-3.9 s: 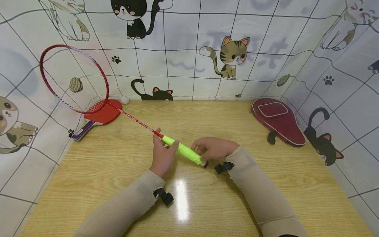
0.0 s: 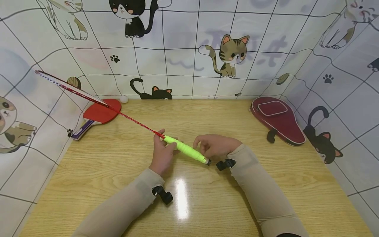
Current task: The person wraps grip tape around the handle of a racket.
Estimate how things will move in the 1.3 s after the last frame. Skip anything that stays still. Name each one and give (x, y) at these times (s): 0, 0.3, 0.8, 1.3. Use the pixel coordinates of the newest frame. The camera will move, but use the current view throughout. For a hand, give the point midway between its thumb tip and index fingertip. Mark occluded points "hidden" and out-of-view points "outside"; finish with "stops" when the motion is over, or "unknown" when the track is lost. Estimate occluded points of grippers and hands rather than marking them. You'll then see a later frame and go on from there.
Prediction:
red badminton racket: (122, 114) (123, 114) (126, 116) (130, 118)
left hand: (172, 137) (173, 137) (176, 139) (179, 140)

